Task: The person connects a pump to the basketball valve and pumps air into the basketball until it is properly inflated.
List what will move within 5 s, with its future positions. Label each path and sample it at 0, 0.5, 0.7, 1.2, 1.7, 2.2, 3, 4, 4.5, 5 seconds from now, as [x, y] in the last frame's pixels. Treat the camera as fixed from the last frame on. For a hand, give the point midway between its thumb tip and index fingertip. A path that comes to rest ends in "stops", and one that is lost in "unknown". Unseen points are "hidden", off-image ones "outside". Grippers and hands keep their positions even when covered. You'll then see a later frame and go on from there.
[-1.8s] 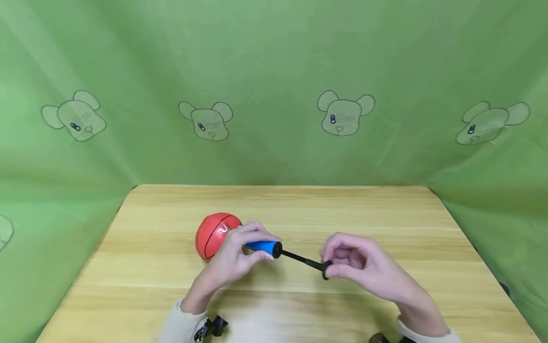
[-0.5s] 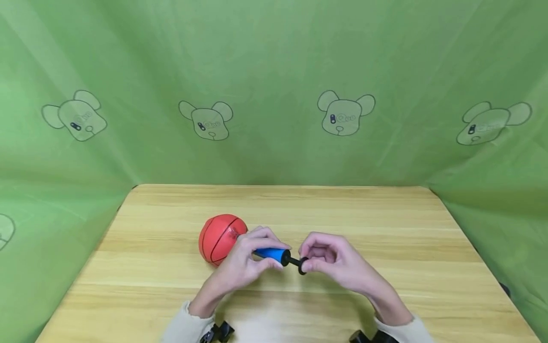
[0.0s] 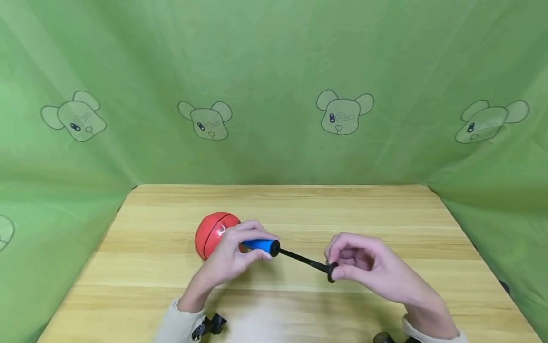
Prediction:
small red basketball: [218, 236] [225, 240] [226, 240] [222, 239] [223, 238] [226, 240] [221, 240] [229, 243] [221, 240] [225, 242]
blue hand pump with black plunger: [261, 246] [274, 256] [275, 257] [269, 252] [269, 250] [274, 255] [267, 249] [277, 258] [263, 248] [274, 259]
left hand: [290, 248] [304, 259] [303, 257] [299, 252] [297, 251] [304, 256] [295, 250] [305, 259] [291, 251] [304, 261]
right hand: [343, 268] [314, 261] [319, 263] [327, 262] [334, 265] [319, 261] [321, 261] [316, 265] [344, 276] [314, 266]

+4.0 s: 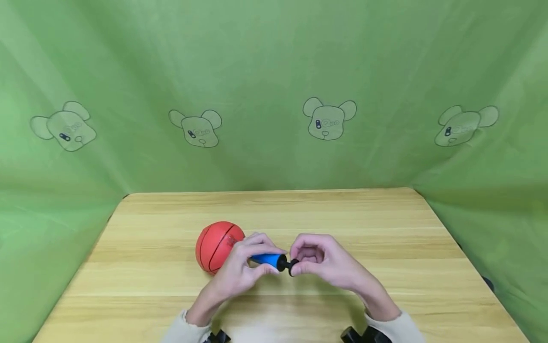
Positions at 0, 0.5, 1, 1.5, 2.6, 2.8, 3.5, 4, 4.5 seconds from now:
blue hand pump with black plunger: [267, 259] [253, 249] [264, 260] [257, 253] [262, 257] [262, 258] [263, 258] [254, 249] [267, 256]
left hand: [294, 260] [280, 252] [293, 262] [285, 252] [290, 258] [289, 258] [292, 262] [284, 249] [295, 256]
right hand: [305, 264] [330, 273] [303, 266] [319, 265] [302, 260] [309, 264] [303, 264] [318, 259] [314, 264]

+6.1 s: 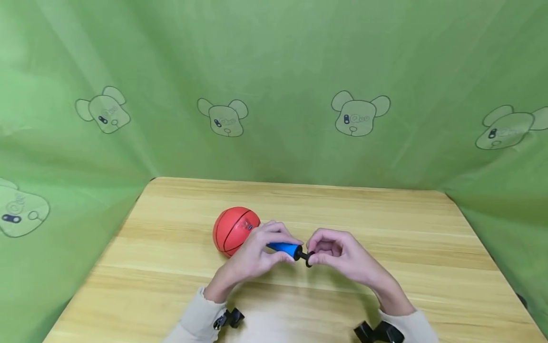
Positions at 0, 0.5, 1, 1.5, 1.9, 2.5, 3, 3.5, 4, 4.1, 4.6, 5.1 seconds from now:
blue hand pump with black plunger: [283, 248] [280, 243] [280, 242] [281, 245] [277, 240] [283, 248] [274, 239] [281, 247] [275, 240] [278, 244] [272, 236] [282, 248]
left hand: [312, 251] [309, 246] [308, 246] [310, 249] [305, 244] [313, 253] [303, 242] [309, 250] [304, 244] [306, 247] [301, 240] [311, 252]
right hand: [323, 254] [337, 259] [340, 259] [322, 254] [339, 258] [322, 257] [345, 260] [328, 259] [327, 254] [320, 252] [350, 262] [324, 257]

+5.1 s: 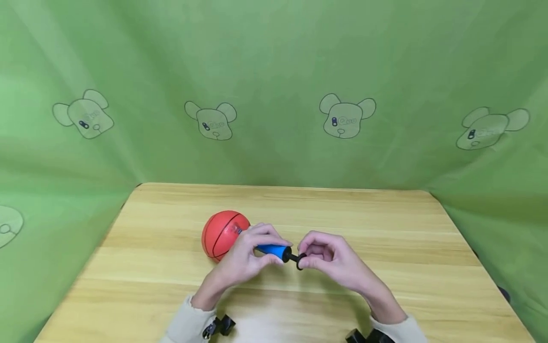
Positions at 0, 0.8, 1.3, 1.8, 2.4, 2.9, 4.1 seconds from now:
blue hand pump with black plunger: [272, 251] [273, 252] [264, 243] [274, 253] [271, 249] stops
left hand: [302, 253] [301, 253] [292, 245] [305, 255] [300, 249] stops
right hand: [314, 258] [315, 257] [342, 265] [316, 259] [322, 258] [337, 263] [334, 261]

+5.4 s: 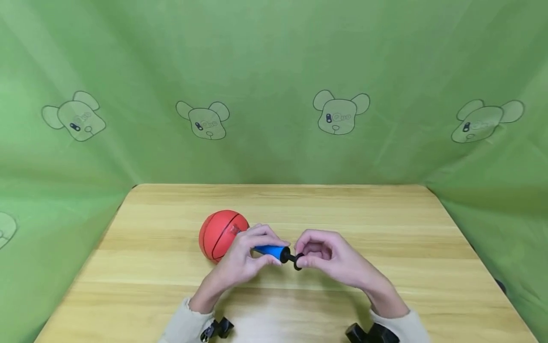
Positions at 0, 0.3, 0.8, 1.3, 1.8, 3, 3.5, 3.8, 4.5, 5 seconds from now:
small red basketball: [223, 235] [221, 234] [223, 236] [221, 234] [220, 233] [225, 233] [236, 228] stops
blue hand pump with black plunger: [270, 251] [266, 246] [270, 250] [268, 247] [265, 244] [275, 244] [282, 238] [287, 243] stops
left hand: [298, 251] [293, 247] [299, 253] [296, 247] [293, 247] [294, 240] [268, 227] stops
right hand: [312, 258] [340, 266] [309, 258] [327, 261] [326, 261] [322, 246] [326, 238] [306, 242] [277, 236] [276, 235]

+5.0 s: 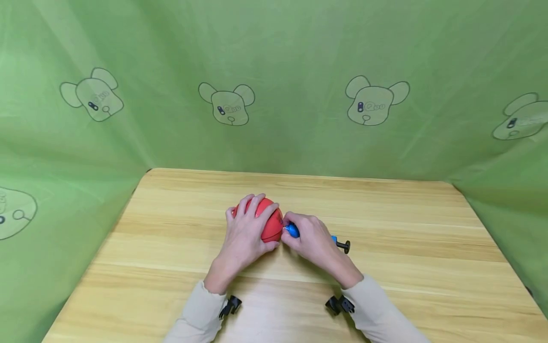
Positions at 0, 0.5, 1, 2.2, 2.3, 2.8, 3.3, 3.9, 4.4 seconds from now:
blue hand pump with black plunger: [311, 236] [311, 237] [314, 239] [318, 244] [319, 244] [350, 251] [340, 240] stops
right hand: [298, 229] [299, 231] [303, 233] [307, 237] [308, 237] [339, 240] [334, 228] [328, 229] [328, 231]

